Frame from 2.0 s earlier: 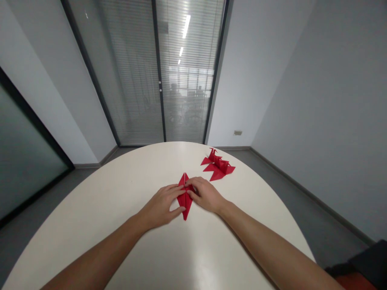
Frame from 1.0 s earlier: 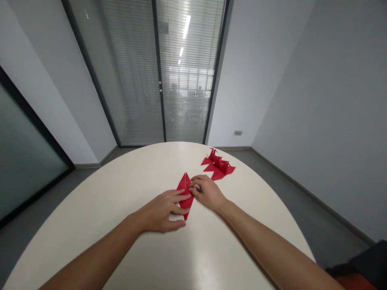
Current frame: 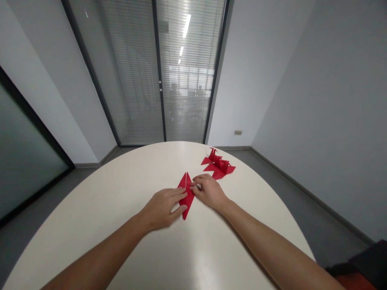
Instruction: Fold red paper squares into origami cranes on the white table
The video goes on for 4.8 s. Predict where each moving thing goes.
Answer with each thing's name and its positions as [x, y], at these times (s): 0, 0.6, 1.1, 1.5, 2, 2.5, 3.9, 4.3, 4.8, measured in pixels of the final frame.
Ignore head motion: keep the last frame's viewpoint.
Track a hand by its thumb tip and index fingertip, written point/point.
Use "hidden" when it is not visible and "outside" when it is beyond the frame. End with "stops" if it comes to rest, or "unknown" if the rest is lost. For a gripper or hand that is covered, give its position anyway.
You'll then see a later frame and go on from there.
partly folded red origami paper: [186, 193] [183, 192] [181, 190] stops
left hand: [184, 207]/[189, 195] [183, 206]/[188, 194] [180, 202]/[184, 193] [176, 196]/[184, 189] [173, 192]/[178, 189] [170, 194]/[176, 191] [171, 195]/[181, 192] [170, 194]/[180, 191] [180, 198]/[183, 189]
right hand: [193, 187]/[192, 187] [192, 187]/[188, 184] [191, 192]/[186, 186] [190, 192]/[185, 185] [189, 192]/[183, 186] [193, 187]/[188, 181] [194, 188]/[187, 187] [197, 188]/[185, 184] [192, 185]/[188, 185]

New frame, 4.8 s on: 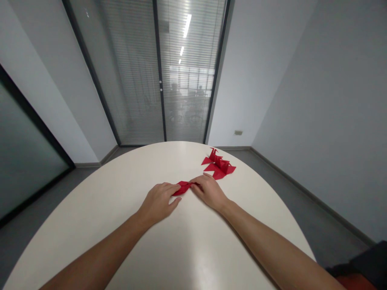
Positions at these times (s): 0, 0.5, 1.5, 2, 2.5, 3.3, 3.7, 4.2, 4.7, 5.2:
left hand: [180, 197]/[183, 189] [173, 189]/[177, 187] [174, 187]/[175, 190] [174, 190]/[173, 193] [179, 194]/[184, 193] [177, 193]/[180, 194] [175, 192]/[179, 192] [172, 195]/[181, 194] [177, 202]/[187, 202] [176, 200]/[188, 197]
right hand: [192, 185]/[188, 185] [192, 184]/[191, 182] [190, 185]/[194, 188] [192, 185]/[188, 182] [189, 191]/[181, 188] [188, 189]/[183, 188] [191, 187]/[189, 188] [194, 188]/[187, 188] [189, 196]/[183, 192] [189, 197]/[184, 183]

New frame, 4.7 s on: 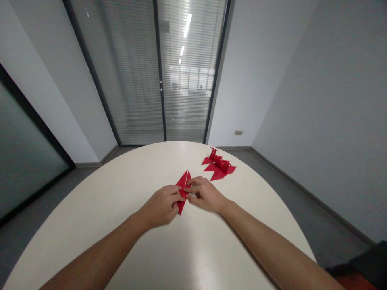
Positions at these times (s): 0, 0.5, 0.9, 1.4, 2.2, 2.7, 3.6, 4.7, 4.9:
partly folded red origami paper: [183, 190] [184, 190] [182, 190] [179, 189] [175, 188] [174, 188] [174, 189] [174, 183] [173, 183]
left hand: [176, 203]/[186, 203] [175, 201]/[188, 198] [178, 200]/[189, 194] [176, 199]/[183, 192] [175, 190]/[178, 193] [173, 188]/[176, 191] [172, 189]/[177, 188] [174, 191]/[173, 180] [169, 189]/[166, 177]
right hand: [188, 196]/[183, 193] [188, 197]/[184, 184] [187, 204]/[180, 185] [189, 210]/[178, 186] [189, 199]/[187, 199] [188, 198]/[179, 198] [190, 197]/[178, 197] [179, 219]/[178, 187] [179, 219]/[178, 186]

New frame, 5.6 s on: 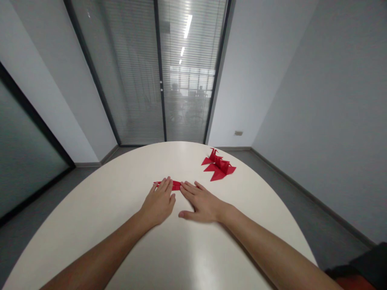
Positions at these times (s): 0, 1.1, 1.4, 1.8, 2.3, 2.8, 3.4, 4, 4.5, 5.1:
partly folded red origami paper: [174, 185] [181, 195] [184, 191] [182, 192] stops
left hand: [173, 194]/[173, 181] [177, 194]/[173, 178] [177, 194]/[174, 178] [178, 196]/[183, 194] [180, 196]/[182, 195] [181, 196]/[183, 195] [179, 195]/[181, 195] [179, 195]/[180, 195] [178, 196]/[179, 198] [175, 191]/[179, 189]
right hand: [180, 218]/[179, 187] [188, 198]/[182, 197] [190, 196]/[184, 191] [185, 204]/[182, 194] [188, 198]/[182, 190] [188, 197]/[183, 197] [188, 197]/[182, 197] [190, 197]/[183, 193] [188, 197]/[184, 195] [188, 193]/[185, 186]

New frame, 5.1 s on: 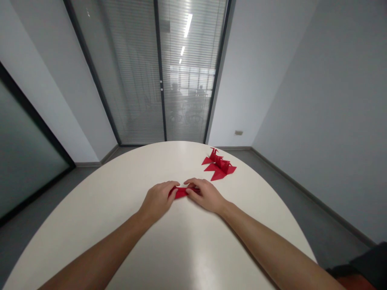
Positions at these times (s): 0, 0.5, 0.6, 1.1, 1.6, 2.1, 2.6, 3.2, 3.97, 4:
partly folded red origami paper: [181, 193] [181, 192] [181, 191] [182, 194] [182, 194] [181, 185] [183, 182] [185, 202] [183, 199] [183, 199]
left hand: [175, 189]/[179, 187] [175, 189]/[178, 189] [174, 187]/[178, 187] [178, 194]/[180, 194] [179, 198]/[180, 197] [179, 200]/[183, 187] [179, 199]/[183, 184] [177, 201]/[190, 197] [174, 198]/[184, 194] [174, 198]/[184, 193]
right hand: [188, 191]/[184, 184] [187, 194]/[184, 194] [187, 194]/[183, 193] [187, 195]/[186, 195] [187, 198]/[181, 197] [186, 199]/[179, 186] [183, 198]/[190, 180] [190, 197]/[183, 182] [192, 197]/[180, 188] [192, 197]/[181, 187]

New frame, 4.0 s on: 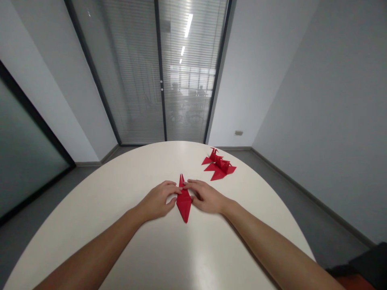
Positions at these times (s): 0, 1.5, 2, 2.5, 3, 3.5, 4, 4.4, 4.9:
partly folded red origami paper: [184, 199] [183, 200] [183, 201] [183, 199] [181, 197] [185, 191] [183, 178] [185, 187] [184, 199]
left hand: [175, 199]/[184, 194] [178, 191]/[182, 183] [177, 189]/[180, 181] [181, 194]/[183, 194] [178, 192]/[180, 193] [179, 190]/[184, 189] [182, 185]/[181, 189] [183, 188]/[183, 191] [180, 191]/[183, 189]
right hand: [193, 198]/[181, 188] [189, 189]/[191, 194] [187, 194]/[182, 192] [188, 196]/[179, 189] [191, 198]/[180, 184] [189, 191]/[180, 187] [187, 185]/[184, 185] [187, 187]/[188, 191] [188, 192]/[183, 191]

